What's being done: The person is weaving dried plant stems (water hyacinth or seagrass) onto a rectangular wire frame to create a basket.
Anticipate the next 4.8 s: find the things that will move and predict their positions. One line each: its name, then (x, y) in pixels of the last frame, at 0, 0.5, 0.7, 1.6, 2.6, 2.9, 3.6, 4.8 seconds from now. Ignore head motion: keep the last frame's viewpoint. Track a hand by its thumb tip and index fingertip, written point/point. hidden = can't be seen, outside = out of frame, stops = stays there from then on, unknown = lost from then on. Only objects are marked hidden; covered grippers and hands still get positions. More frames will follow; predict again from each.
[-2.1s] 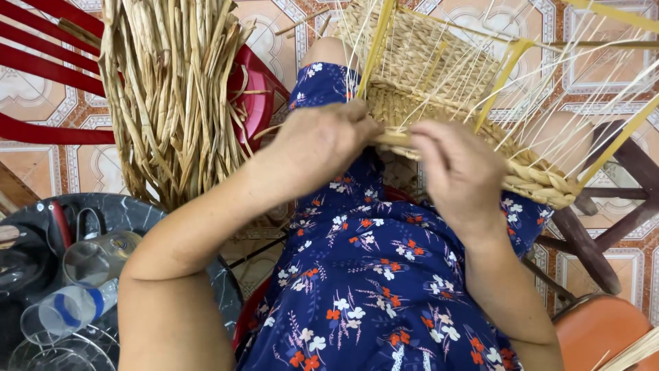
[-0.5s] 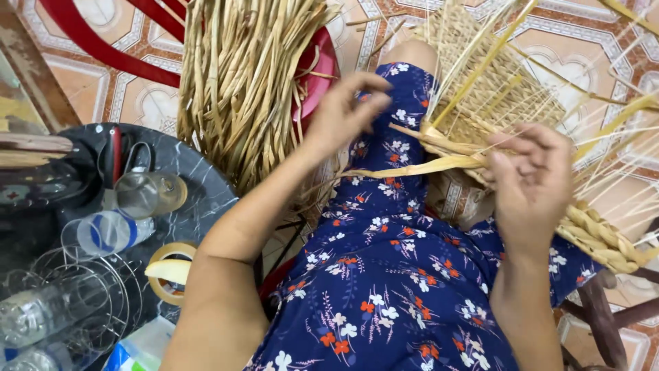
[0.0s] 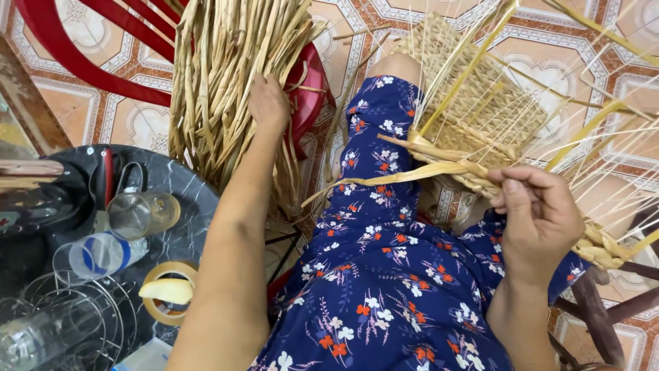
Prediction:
rectangular wire-frame basket, partly woven: (546, 139) (557, 152) (576, 135) (589, 135) (571, 157) (566, 159) stops
dried stem with a thin tapered tip: (381, 180) (381, 176) (407, 162) (459, 153) (442, 175) (438, 179) hidden (324, 152)
long flat dried stem: hidden outside outside (402, 169) (356, 151) (354, 141) (351, 128) (425, 82)
left hand: (276, 89)/(272, 86) (267, 35)/(270, 29) (267, 3)/(279, 4) (497, 212)/(534, 174) (453, 163)/(457, 149) (450, 172)/(453, 159) (449, 165)/(444, 156) (433, 148)/(419, 143)
right hand: (513, 178)/(512, 175) (491, 178)/(488, 168) (495, 170)/(491, 159) (485, 193)/(487, 186) (479, 165)/(485, 161) (475, 186)/(483, 184) (445, 187)/(452, 181) (452, 150)/(458, 145)

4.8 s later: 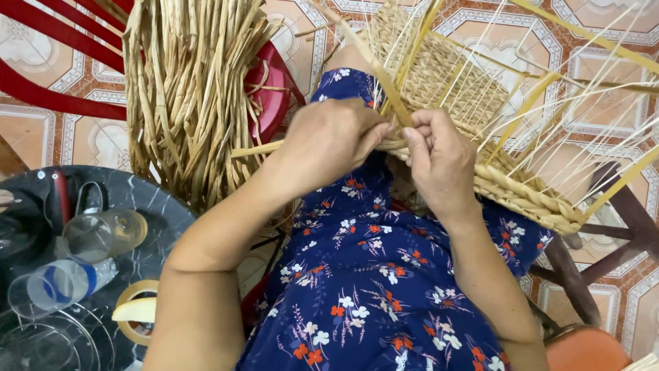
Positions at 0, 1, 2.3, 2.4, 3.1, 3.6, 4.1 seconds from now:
dried stem with a thin tapered tip: (278, 147) (376, 152) (286, 150) (360, 140) (339, 160) (332, 154) (311, 167)
long flat dried stem: (371, 62) (290, 95) (414, 55) (412, 58) (380, 60) (300, 76) (287, 66)
left hand: (387, 129)/(374, 126) (378, 145)/(375, 111) (408, 96)/(397, 71) (403, 99)/(406, 89) (364, 103)/(366, 102) (295, 53)/(304, 67) (360, 139)/(345, 119)
right hand: (409, 128)/(414, 123) (408, 122)/(411, 116) (407, 112)/(422, 107) (403, 112)/(416, 111) (456, 135)/(449, 122) (469, 143)/(460, 131) (405, 120)/(408, 103)

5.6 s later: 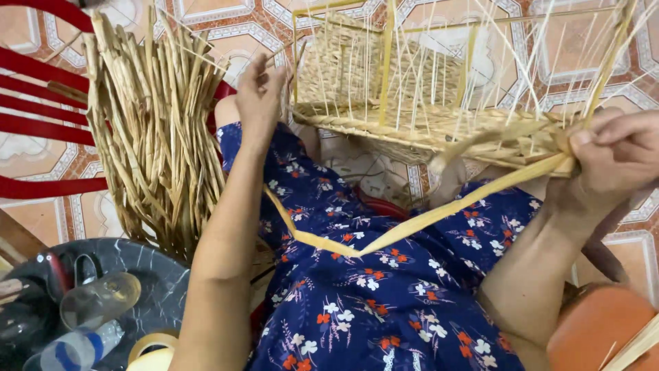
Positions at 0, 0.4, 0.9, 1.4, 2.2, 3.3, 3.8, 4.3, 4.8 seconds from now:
rectangular wire-frame basket, partly woven: (443, 88) (424, 99) (425, 108) (400, 118) (406, 115) (402, 104) (406, 108) (412, 120) (413, 116)
long flat dried stem: (386, 239) (419, 284) (470, 308) (468, 304) (462, 292) (449, 299) (449, 299) (504, 279) (514, 259)
left hand: (282, 70)/(260, 55) (285, 89)/(266, 71) (288, 96)/(282, 83) (276, 105)/(263, 87) (297, 111)/(273, 85) (506, 201)/(526, 181) (453, 182)/(463, 174) (246, 99)/(244, 86) (157, 125)/(146, 125)
right hand: (582, 136)/(598, 150) (574, 153)/(583, 164) (555, 171)/(557, 168) (524, 189)/(519, 175) (526, 188)/(519, 175) (506, 175)/(504, 164) (511, 171)/(514, 166) (557, 194)/(555, 192) (546, 191)/(540, 191)

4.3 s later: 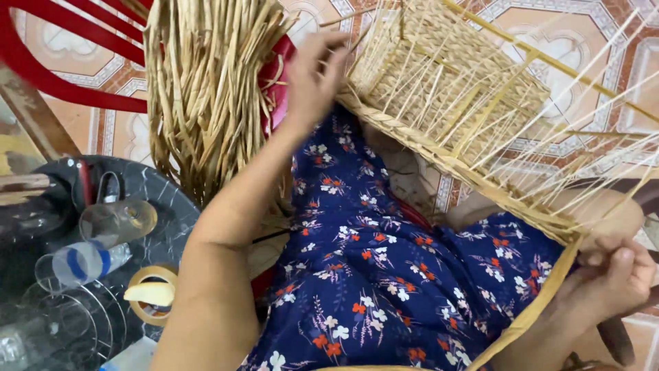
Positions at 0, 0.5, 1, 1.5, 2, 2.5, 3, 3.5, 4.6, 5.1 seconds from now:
rectangular wire-frame basket, partly woven: (489, 129) (494, 125) (491, 131) (509, 111) (493, 108) (491, 107) (498, 107) (499, 106) (502, 111) (503, 112)
long flat dried stem: (527, 317) (548, 302) (520, 313) (498, 332) (480, 322) (480, 327) (482, 320) (375, 239) (581, 130) (405, 159)
long slender dried stem: hidden hidden (325, 1) (471, 164) (415, 177) (415, 162) (426, 164) (414, 162) (373, 182) (388, 184)
left hand: (343, 51)/(346, 36) (233, 51)/(223, 48) (311, 17)/(323, 15) (575, 248)/(610, 219) (580, 219)/(591, 209) (568, 214)/(570, 205) (607, 236)/(590, 202) (558, 218)/(554, 209) (545, 190)/(584, 166) (519, 206)/(530, 193)
right hand: (622, 254)/(621, 252) (613, 248)/(605, 245) outside (605, 253)/(626, 253) (583, 216)/(591, 209) (577, 237)/(583, 235) (584, 199)/(581, 202) (608, 213)/(607, 204) (551, 210)/(551, 200) (584, 202)/(592, 198)

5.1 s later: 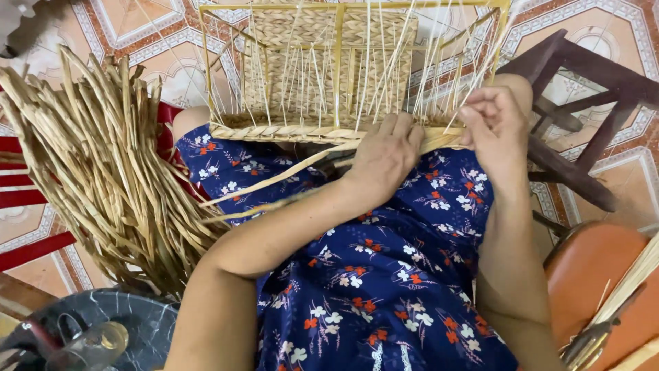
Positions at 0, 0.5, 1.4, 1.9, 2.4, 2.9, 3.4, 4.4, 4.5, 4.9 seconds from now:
long flat dried stem: (293, 170) (280, 181) (402, 151) (368, 176) (421, 139) (398, 157) (315, 138) (480, 67) (442, 54) (285, 91)
long slender dried stem: (293, 200) (377, 80) (517, 62) (472, 111) (491, 122) (389, 180) (284, 141) (283, 178) (283, 179) (354, 174)
left hand: (411, 150)/(412, 133) (434, 155)/(429, 135) (419, 110)/(436, 101) (394, 100)/(417, 49) (422, 139)/(418, 129) (394, 140)/(394, 117) (420, 170)/(416, 122) (437, 116)/(427, 120) (426, 127)/(420, 94) (372, 150)/(346, 131)
right hand: (464, 111)/(467, 104) (428, 131)/(432, 121) (437, 115)/(436, 103) (438, 117)/(436, 108) (436, 115)/(433, 117) (427, 131)/(420, 117) (445, 105)/(447, 98) (429, 116)/(424, 112) (427, 122)/(420, 119) (421, 118)/(423, 112)

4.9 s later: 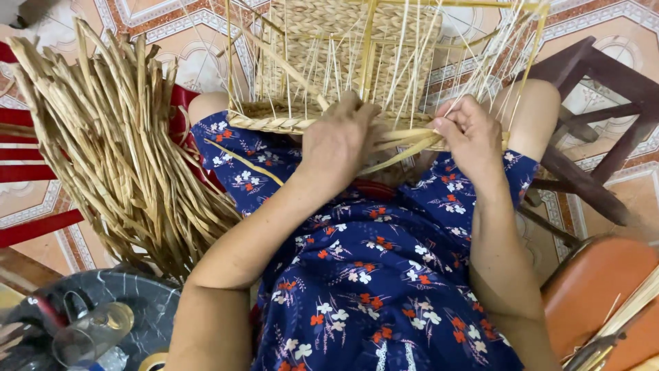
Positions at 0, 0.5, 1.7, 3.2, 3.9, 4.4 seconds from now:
long flat dried stem: (304, 82) (294, 82) (297, 91) (321, 140) (289, 181) (289, 183)
long slender dried stem: (366, 171) (304, 108) (392, 35) (316, 97) (370, 47) (288, 121)
left hand: (388, 148)/(362, 128) (398, 133)/(402, 117) (410, 124)/(373, 55) (263, 109)/(246, 90) (408, 116)/(408, 107) (376, 150)/(375, 119)
right hand: (439, 119)/(441, 113) (423, 137)/(424, 116) (418, 124)/(419, 115) (397, 129)/(399, 120) (412, 116)/(405, 106) (405, 111)/(408, 102)

